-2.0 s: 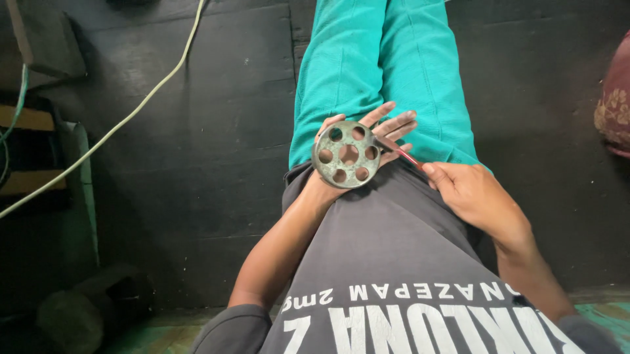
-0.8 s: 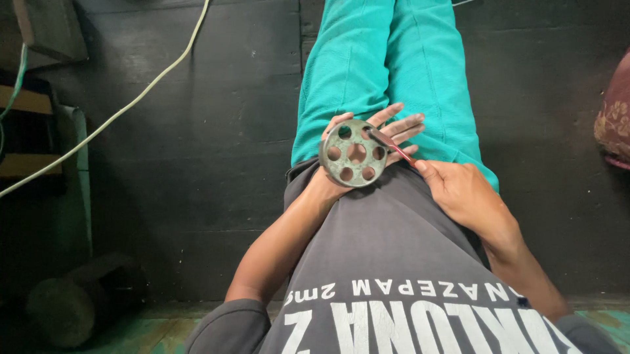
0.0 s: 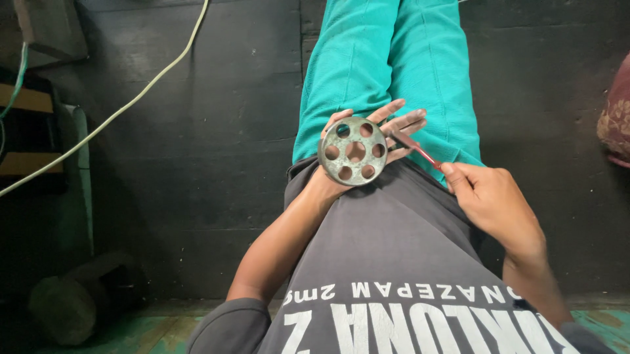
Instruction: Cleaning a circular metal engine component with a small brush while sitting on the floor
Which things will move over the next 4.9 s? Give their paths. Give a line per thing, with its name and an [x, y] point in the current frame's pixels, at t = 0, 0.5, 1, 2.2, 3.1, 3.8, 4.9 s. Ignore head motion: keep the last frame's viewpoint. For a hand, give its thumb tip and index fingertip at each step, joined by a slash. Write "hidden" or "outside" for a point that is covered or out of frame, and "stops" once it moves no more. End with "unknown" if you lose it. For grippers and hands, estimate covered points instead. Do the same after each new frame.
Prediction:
small red-handled brush: [422, 153] [394, 143] [395, 144] [404, 156] [405, 156] [389, 145] [395, 152]
right hand: [450, 169]/[449, 187] [416, 155]/[426, 181] [413, 154]/[423, 182] [430, 170]/[441, 196] [432, 170]/[430, 189] [413, 156]/[419, 182] [418, 161]/[429, 189]

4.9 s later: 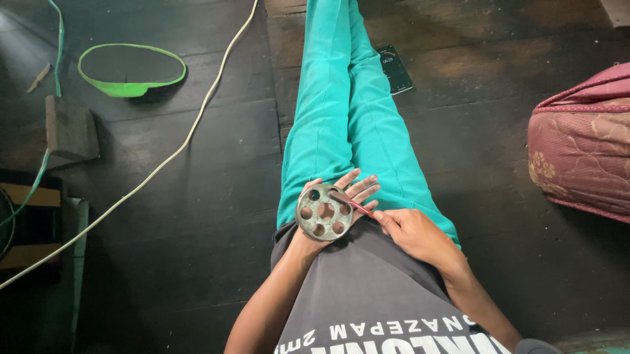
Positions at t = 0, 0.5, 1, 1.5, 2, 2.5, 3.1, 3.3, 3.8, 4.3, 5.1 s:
small red-handled brush: [358, 207] [355, 207] [357, 210] [355, 219] [355, 208] [362, 203] [359, 214] [363, 202] [366, 197] [363, 203] [363, 196]
right hand: [377, 213]/[392, 236] [373, 213]/[386, 235] [377, 218]/[393, 240] [375, 225]/[391, 242] [378, 218]/[396, 237] [382, 213]/[390, 234] [380, 219]/[394, 240] [385, 211]/[393, 231] [389, 206]/[395, 226] [390, 211]/[393, 228] [384, 204]/[389, 220]

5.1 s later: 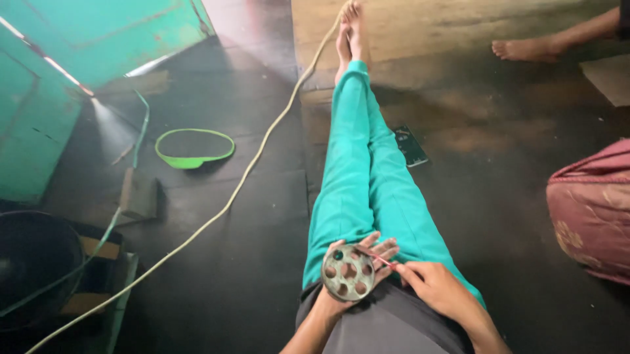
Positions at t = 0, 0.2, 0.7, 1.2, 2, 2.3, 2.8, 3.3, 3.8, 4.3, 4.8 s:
small red-handled brush: [382, 261] [379, 264] [378, 265] [378, 268] [376, 280] [379, 277] [380, 277] [376, 285] [371, 284] [367, 299] [375, 284]
right hand: [402, 269]/[409, 286] [399, 274]/[408, 292] [401, 278]/[409, 293] [401, 279]/[410, 292] [398, 288]/[407, 303] [402, 287]/[410, 302] [403, 285]/[413, 303] [397, 290]/[407, 303] [392, 289]/[400, 302] [389, 302]/[403, 313] [399, 290]/[401, 301]

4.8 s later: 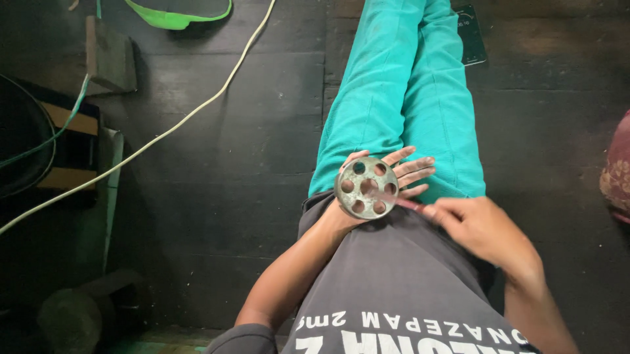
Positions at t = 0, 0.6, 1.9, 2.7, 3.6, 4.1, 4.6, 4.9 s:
small red-handled brush: [405, 203] [389, 197] [421, 186] [412, 188] [394, 172] [381, 191] [379, 189] [380, 195]
right hand: [433, 213]/[430, 224] [411, 208]/[408, 212] [444, 205]/[440, 220] [435, 205]/[436, 219] [416, 186]/[421, 197] [403, 203]/[408, 214] [397, 201]/[413, 224] [399, 208]/[414, 228]

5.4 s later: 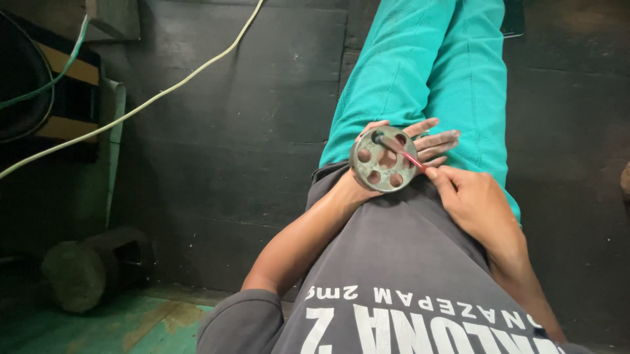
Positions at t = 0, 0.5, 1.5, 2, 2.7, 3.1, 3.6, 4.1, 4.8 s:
small red-handled brush: [409, 157] [416, 164] [415, 168] [401, 184] [418, 176] [419, 169] [432, 167] [421, 170] [404, 170]
left hand: [385, 123]/[435, 118] [389, 125]/[436, 123] [389, 127]/[435, 126] [391, 127]/[438, 126] [387, 127]/[435, 127] [385, 129]/[435, 128] [391, 130]/[440, 125] [390, 133]/[438, 132] [385, 135]/[432, 134]
right hand: [435, 174]/[433, 180] [444, 176]/[447, 196] [443, 180]/[449, 197] [427, 193]/[426, 203] [442, 188]/[446, 207] [446, 185]/[441, 200] [461, 185]/[455, 191] [446, 186]/[443, 196] [428, 185]/[422, 185]

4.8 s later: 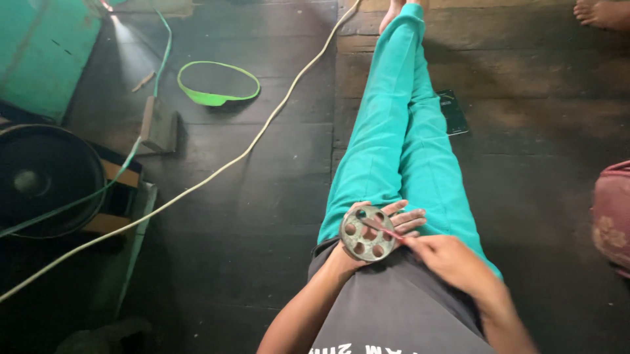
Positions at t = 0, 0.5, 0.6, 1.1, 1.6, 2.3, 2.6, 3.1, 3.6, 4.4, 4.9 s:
small red-handled brush: [390, 233] [403, 238] [415, 241] [420, 235] [399, 243] [414, 241] [409, 232] [405, 239] [409, 240] [417, 248] [418, 251]
right hand: [412, 244]/[408, 245] [429, 247]/[439, 266] [438, 249]/[453, 273] [444, 250]/[439, 255] [425, 254]/[429, 266] [440, 254]/[449, 280] [432, 246]/[443, 272] [428, 250]/[439, 274] [431, 252]/[445, 278] [438, 260]/[453, 286] [441, 264]/[458, 292]

